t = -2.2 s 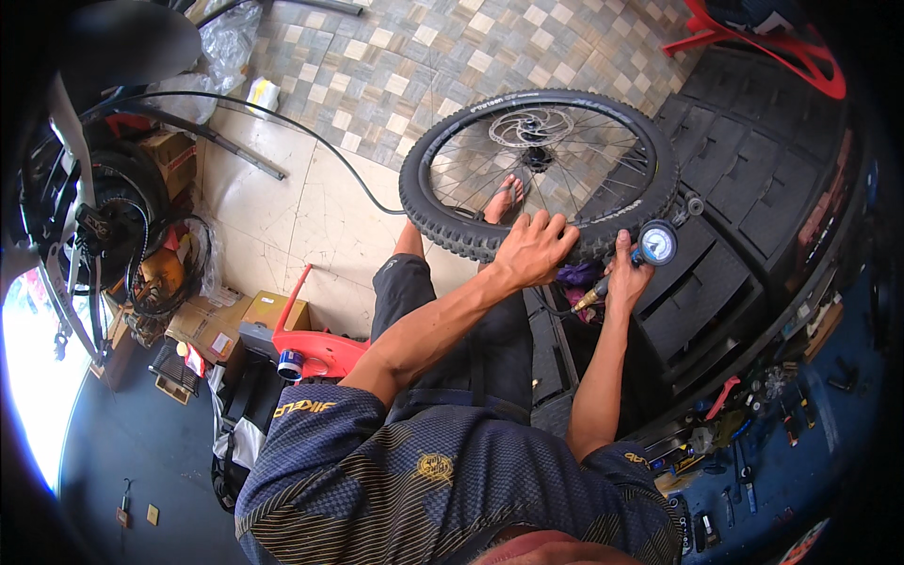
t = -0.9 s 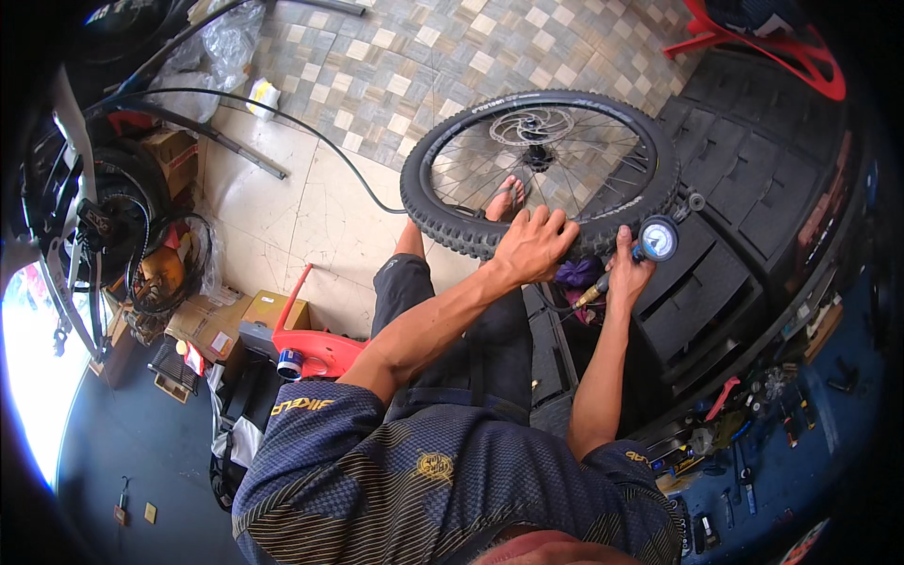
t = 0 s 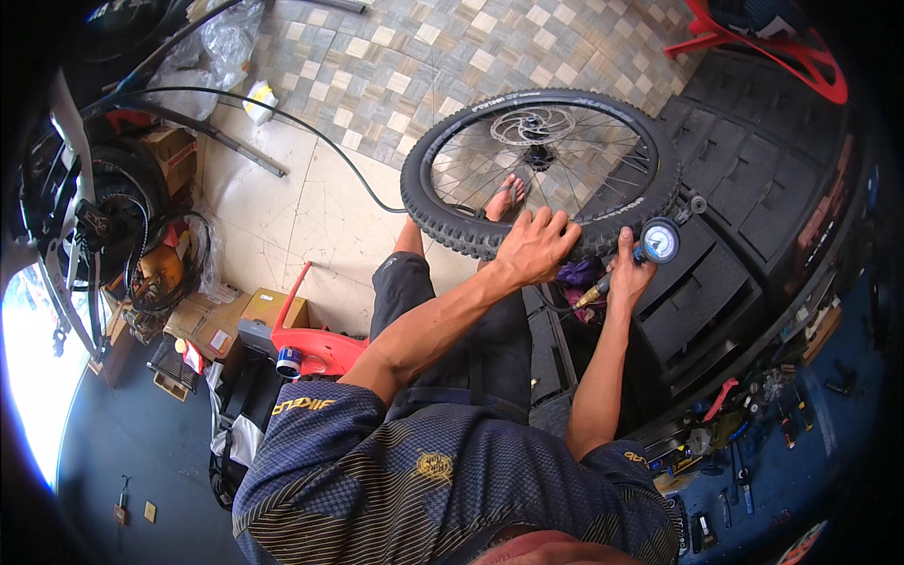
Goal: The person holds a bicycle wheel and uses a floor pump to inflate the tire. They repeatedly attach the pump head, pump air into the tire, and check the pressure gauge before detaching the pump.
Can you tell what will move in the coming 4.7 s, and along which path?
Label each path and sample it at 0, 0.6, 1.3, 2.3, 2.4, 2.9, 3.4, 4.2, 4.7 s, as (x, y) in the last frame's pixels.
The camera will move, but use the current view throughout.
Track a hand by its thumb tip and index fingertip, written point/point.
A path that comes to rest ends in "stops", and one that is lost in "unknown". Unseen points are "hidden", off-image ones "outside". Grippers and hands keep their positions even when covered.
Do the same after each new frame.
bicycle wheel with knobby black tire: (540, 174) (540, 173) (539, 174) (519, 118) (525, 111) (494, 88) (565, 97) (468, 72) (420, 131)
blue tire inflator with pressure gauge and hose: (646, 250) (646, 249) (645, 251) (597, 196) (616, 182) (535, 72) (371, 70) (383, 79) (383, 79)
left hand: (554, 261)/(566, 232) (554, 260)/(567, 233) (553, 260)/(567, 233) (530, 125)/(543, 82) (546, 161)/(539, 129) (486, 122)/(467, 129) (366, 88)/(357, 108) (470, 183)/(401, 142) (338, 145)/(316, 141)
right hand: (627, 227)/(629, 238) (625, 226)/(631, 244) (625, 228)/(631, 243) (566, 161)/(571, 148) (582, 145)/(583, 136) (524, 143)/(571, 107) (668, 184)/(680, 170) (555, 143)/(593, 117) (772, 277)/(789, 268)

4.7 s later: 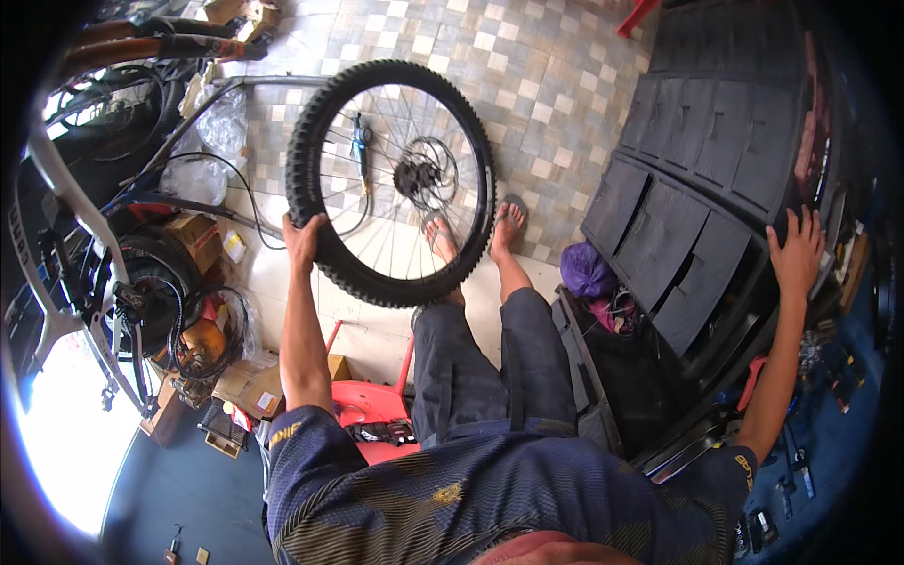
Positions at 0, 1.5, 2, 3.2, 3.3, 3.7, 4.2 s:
left hand: (321, 213)/(306, 212) (307, 195)/(295, 187) (315, 228)/(303, 225) (319, 215)/(308, 217) (324, 208)/(307, 203) (343, 156)/(327, 139) (326, 189)/(302, 163)
right hand: (779, 228)/(795, 211) (760, 270)/(770, 265) (754, 265)/(765, 260) (762, 269)/(773, 264) (760, 266)/(772, 262) (755, 264)/(770, 261) (755, 259)/(770, 259)

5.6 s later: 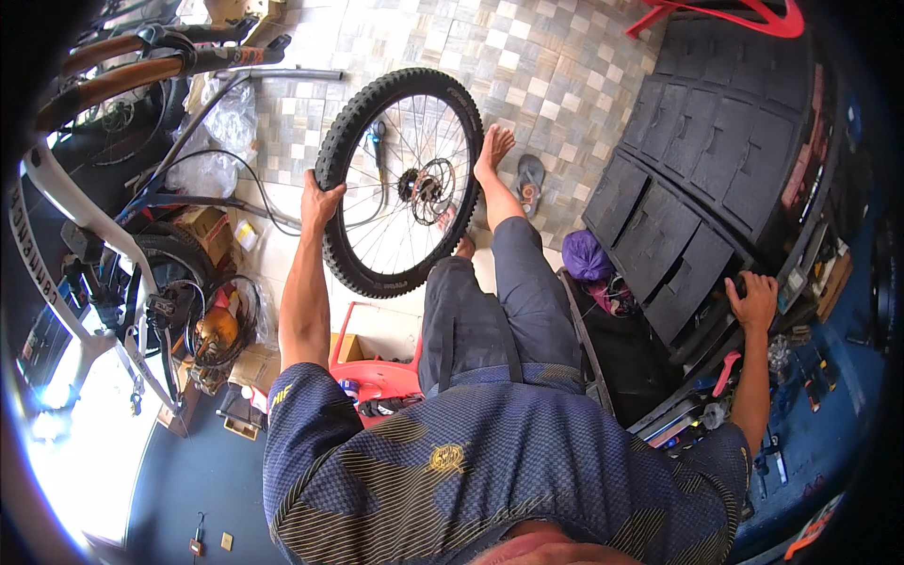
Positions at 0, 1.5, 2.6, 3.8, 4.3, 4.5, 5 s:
bicycle wheel with knobby black tire: (400, 182) (400, 199) (423, 206) (396, 199) (398, 210) stops
left hand: (344, 187)/(317, 174) (344, 225)/(317, 209) (389, 185)/(356, 164) (343, 220)/(316, 210) (341, 232)/(315, 227) (340, 235)/(316, 229) (353, 248)/(326, 241)

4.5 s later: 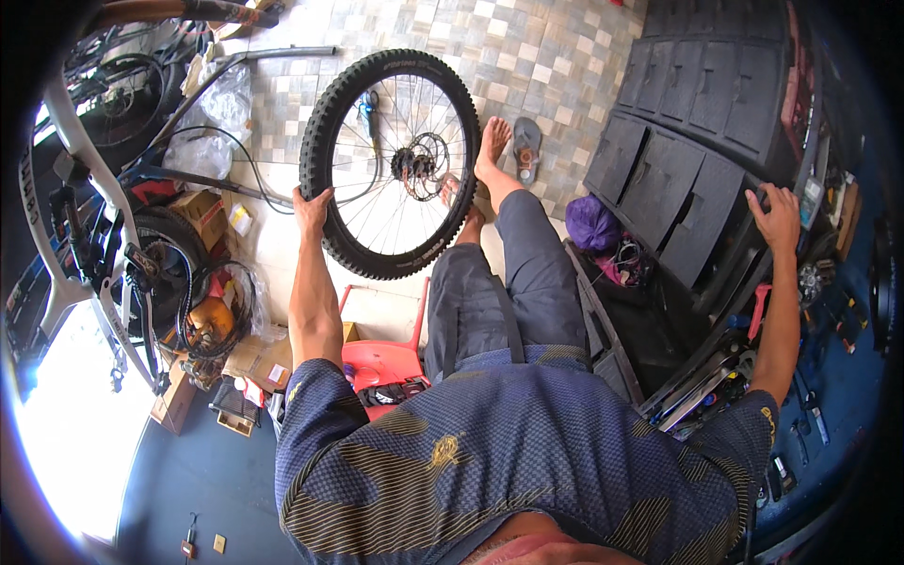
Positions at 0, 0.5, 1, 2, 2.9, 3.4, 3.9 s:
bicycle wheel with knobby black tire: (391, 164) (397, 161) (397, 155) (410, 147) (399, 141) (403, 139) (396, 151)
left hand: (332, 188)/(308, 185) (344, 197)/(317, 194) (343, 191)/(318, 186) (362, 148)/(333, 135) (345, 184)/(318, 175) (343, 185)/(319, 176) (338, 193)/(312, 185)

